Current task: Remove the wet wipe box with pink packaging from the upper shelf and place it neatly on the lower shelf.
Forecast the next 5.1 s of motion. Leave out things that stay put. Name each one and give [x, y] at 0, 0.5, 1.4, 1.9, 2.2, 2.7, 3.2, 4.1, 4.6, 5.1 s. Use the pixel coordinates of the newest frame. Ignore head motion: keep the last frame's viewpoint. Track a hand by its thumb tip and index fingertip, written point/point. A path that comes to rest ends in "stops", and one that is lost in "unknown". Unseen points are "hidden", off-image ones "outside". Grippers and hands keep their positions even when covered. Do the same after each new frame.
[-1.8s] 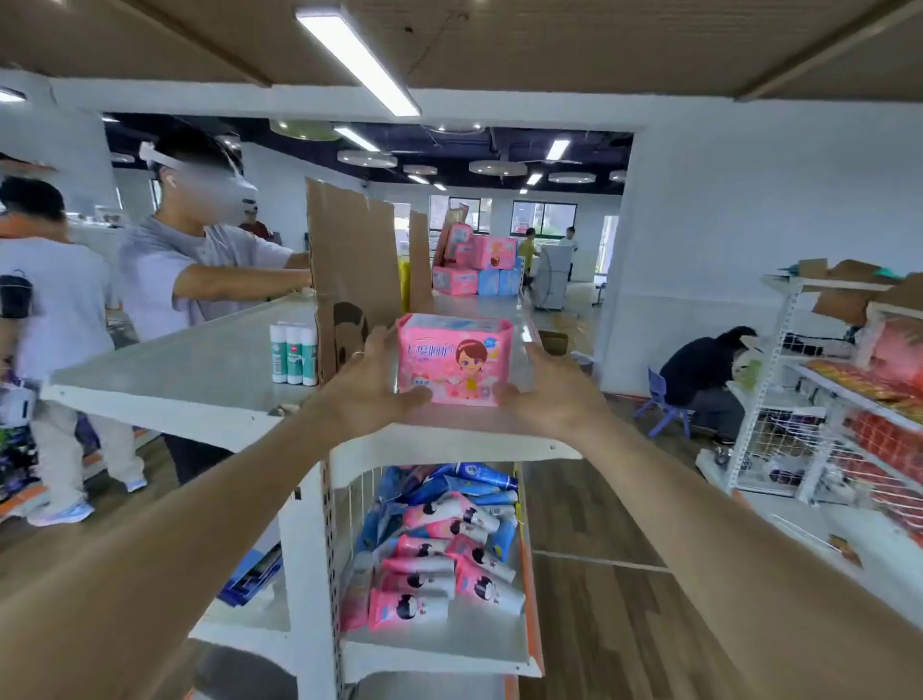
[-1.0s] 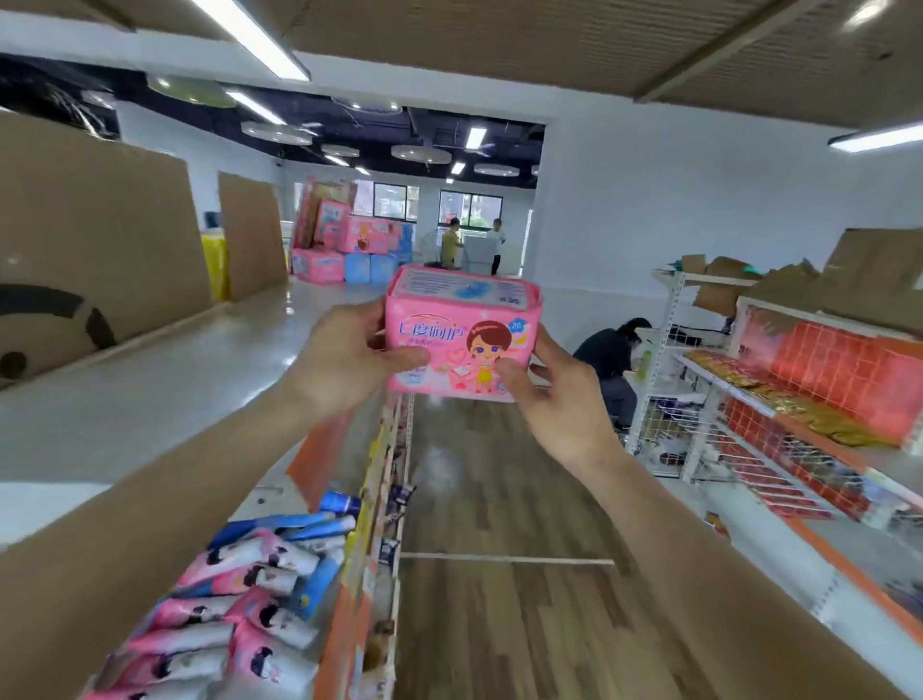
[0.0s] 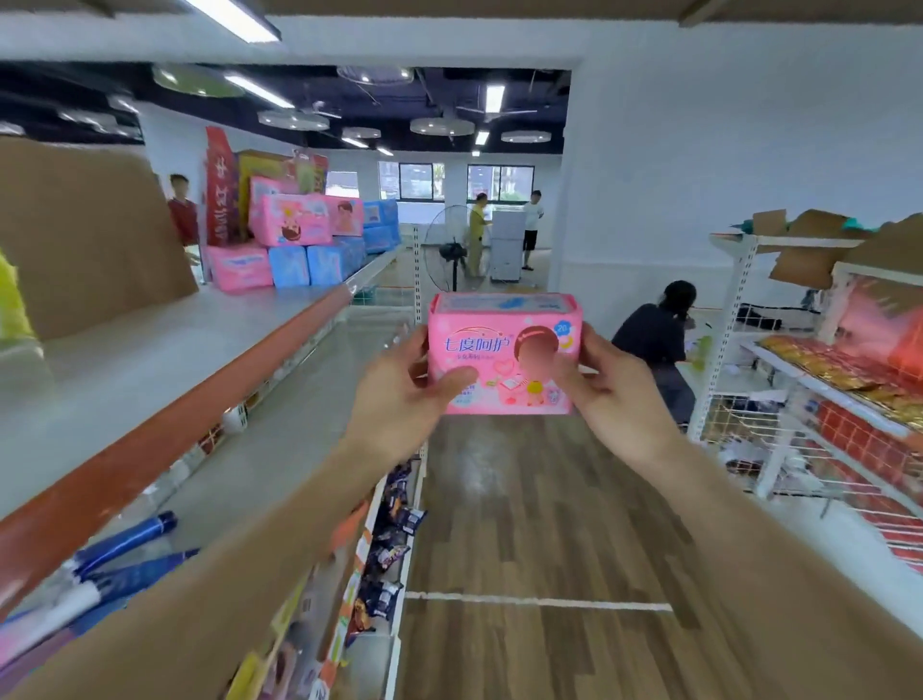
pink wet wipe pack: [503, 354] [439, 312] [471, 300] [435, 299] [425, 301] [397, 303] [364, 325] [331, 335] [327, 330] [327, 323]
left hand: [470, 372]/[463, 336] [424, 308]/[419, 289] [482, 286]/[475, 275] [444, 284]/[437, 278] [438, 285]/[430, 280] [423, 289]/[420, 280] [390, 306]/[382, 296] [359, 322]/[349, 319] [354, 318]/[336, 319] [386, 303]/[367, 297]
right hand: [549, 355]/[547, 323] [463, 302]/[468, 284] [500, 282]/[498, 281] [462, 275]/[459, 277] [453, 277]/[450, 278] [432, 278]/[433, 273] [394, 297]/[391, 299] [364, 312]/[358, 311] [366, 312]/[355, 300] [386, 296]/[378, 287]

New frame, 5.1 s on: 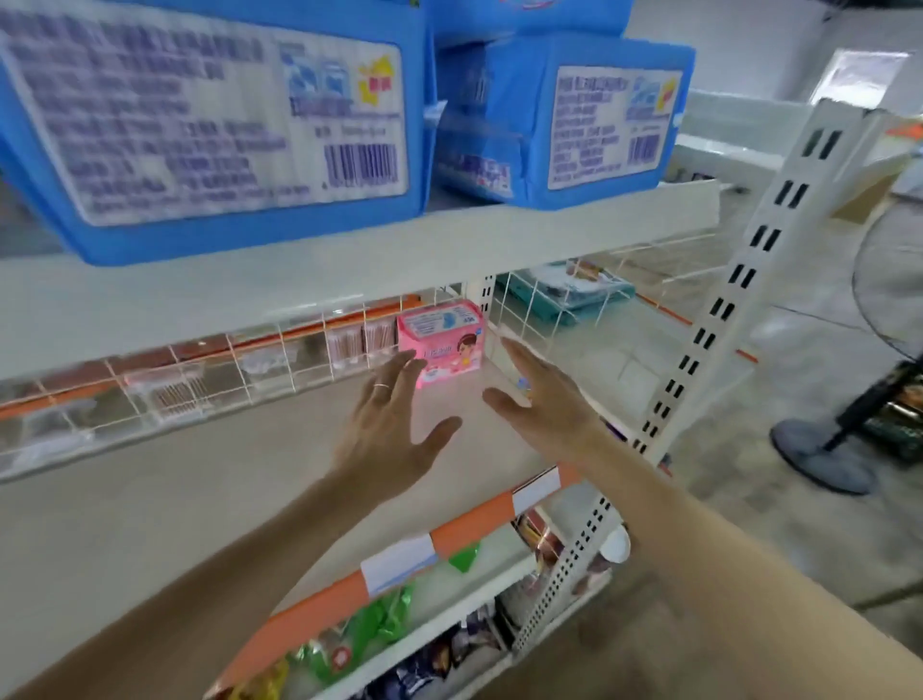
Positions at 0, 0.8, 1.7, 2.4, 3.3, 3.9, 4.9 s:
pink wet wipe pack: hidden hidden hidden hidden hidden [493, 537] [406, 446]
left hand: [456, 415]/[421, 356] outside unknown
right hand: [487, 387]/[502, 334] outside/[221, 425] unknown

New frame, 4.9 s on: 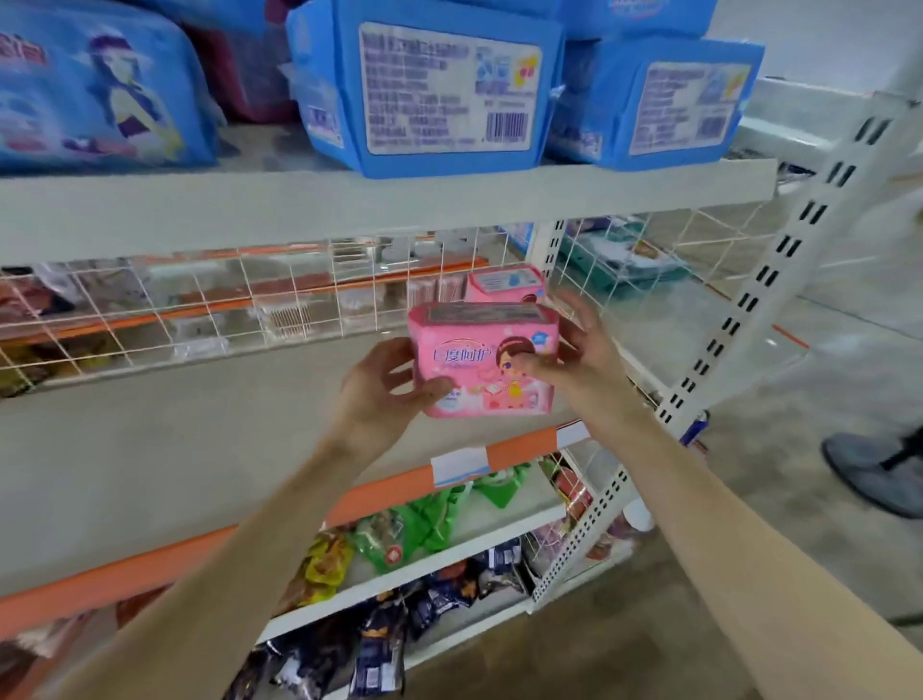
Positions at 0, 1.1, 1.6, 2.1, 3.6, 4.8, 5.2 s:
pink wet wipe pack: [485, 358] [469, 347] [444, 340] [438, 321] [445, 308] [430, 307] [439, 306]
left hand: [450, 384]/[425, 349] [456, 367]/[426, 353] [442, 364]/[406, 347] [436, 343]/[404, 328] [455, 353]/[460, 319] [424, 339]/[425, 298] [443, 344]/[438, 290]
right hand: [513, 367]/[545, 293] [496, 344]/[497, 339] [474, 344]/[480, 341] [469, 330]/[531, 302] [512, 333]/[536, 297] [511, 344]/[532, 310] [504, 340]/[528, 300]

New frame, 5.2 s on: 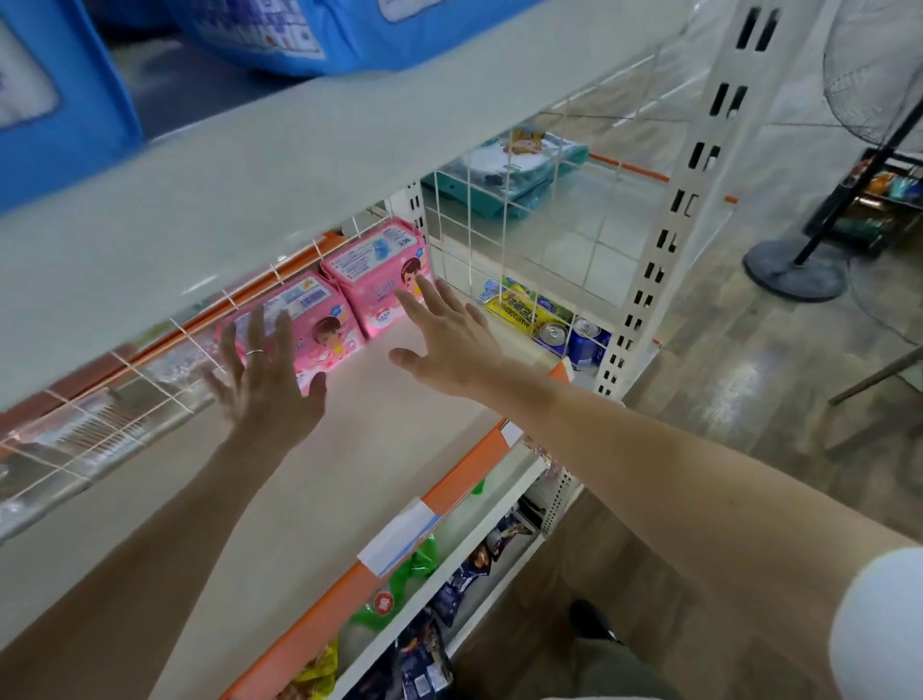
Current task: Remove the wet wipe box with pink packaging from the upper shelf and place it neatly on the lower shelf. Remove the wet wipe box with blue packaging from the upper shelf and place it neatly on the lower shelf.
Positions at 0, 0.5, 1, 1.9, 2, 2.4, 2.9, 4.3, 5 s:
blue wet wipe pack: hidden hidden hidden hidden hidden hidden hidden outside [119, 640]
left hand: [321, 377]/[281, 312] [398, 427]/[341, 364] [379, 612]/[194, 580] unknown
right hand: [393, 348]/[403, 280] [430, 410]/[411, 314] [472, 572]/[369, 384] unknown

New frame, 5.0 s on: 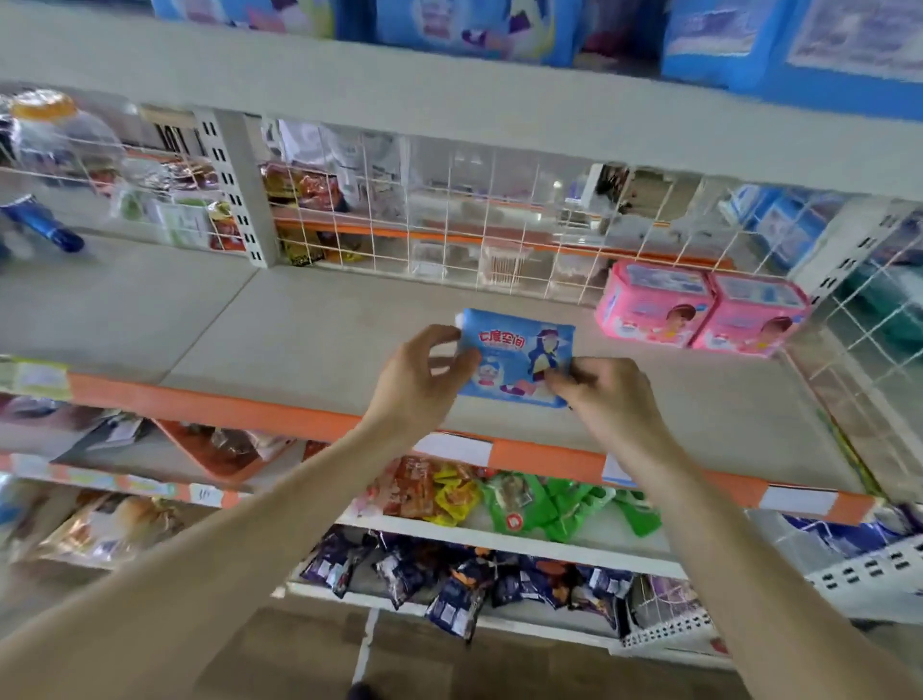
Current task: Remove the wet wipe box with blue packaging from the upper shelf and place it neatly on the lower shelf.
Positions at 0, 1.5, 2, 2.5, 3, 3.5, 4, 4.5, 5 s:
blue wet wipe pack: [515, 357] [476, 284] stops
left hand: [473, 346]/[466, 333] [437, 311]/[432, 281] [463, 369]/[455, 322] [512, 505]/[487, 396] [386, 670]/[349, 348] outside outside outside outside
right hand: [549, 374]/[557, 401] [509, 318]/[536, 290] [514, 355]/[546, 312] [576, 469]/[596, 390] [497, 516]/[560, 327] outside outside outside outside

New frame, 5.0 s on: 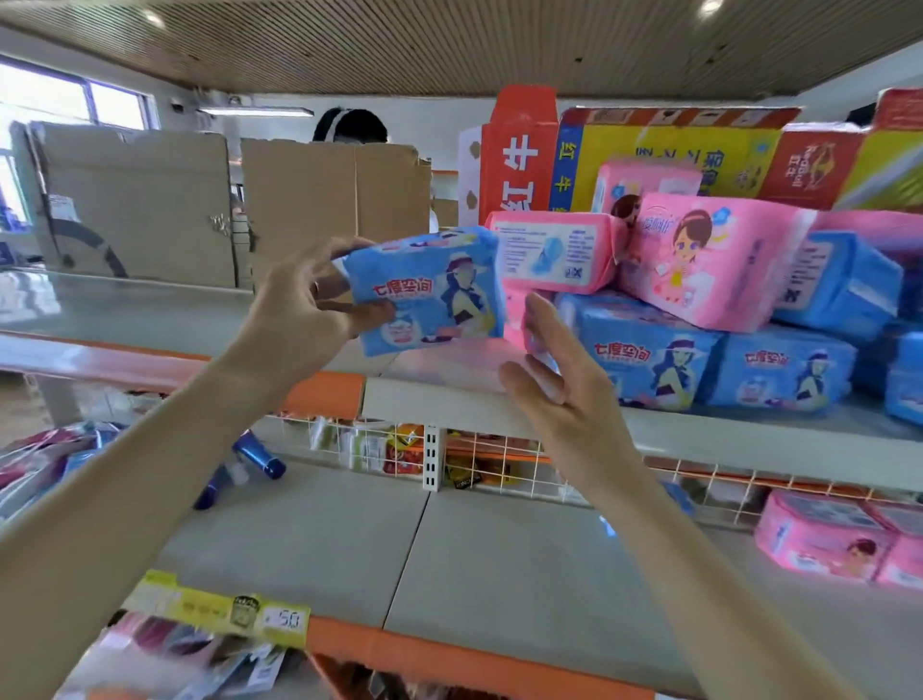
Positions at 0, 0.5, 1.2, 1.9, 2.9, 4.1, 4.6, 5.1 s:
blue wet wipe pack: [425, 292] [635, 495] outside [810, 659] [742, 541] [703, 517] stops
left hand: [392, 315]/[388, 260] [640, 517]/[590, 458] [826, 699]/[738, 680] [777, 664]/[760, 641] [645, 547]/[617, 533] [628, 536]/[582, 515] [687, 593]/[651, 535] [810, 666]/[740, 575]
right hand: [502, 367]/[528, 291] [743, 572]/[710, 483] outside outside/[836, 657] [759, 557]/[768, 548] [721, 538]/[747, 504] [733, 582]/[745, 534] [879, 651]/[863, 573]

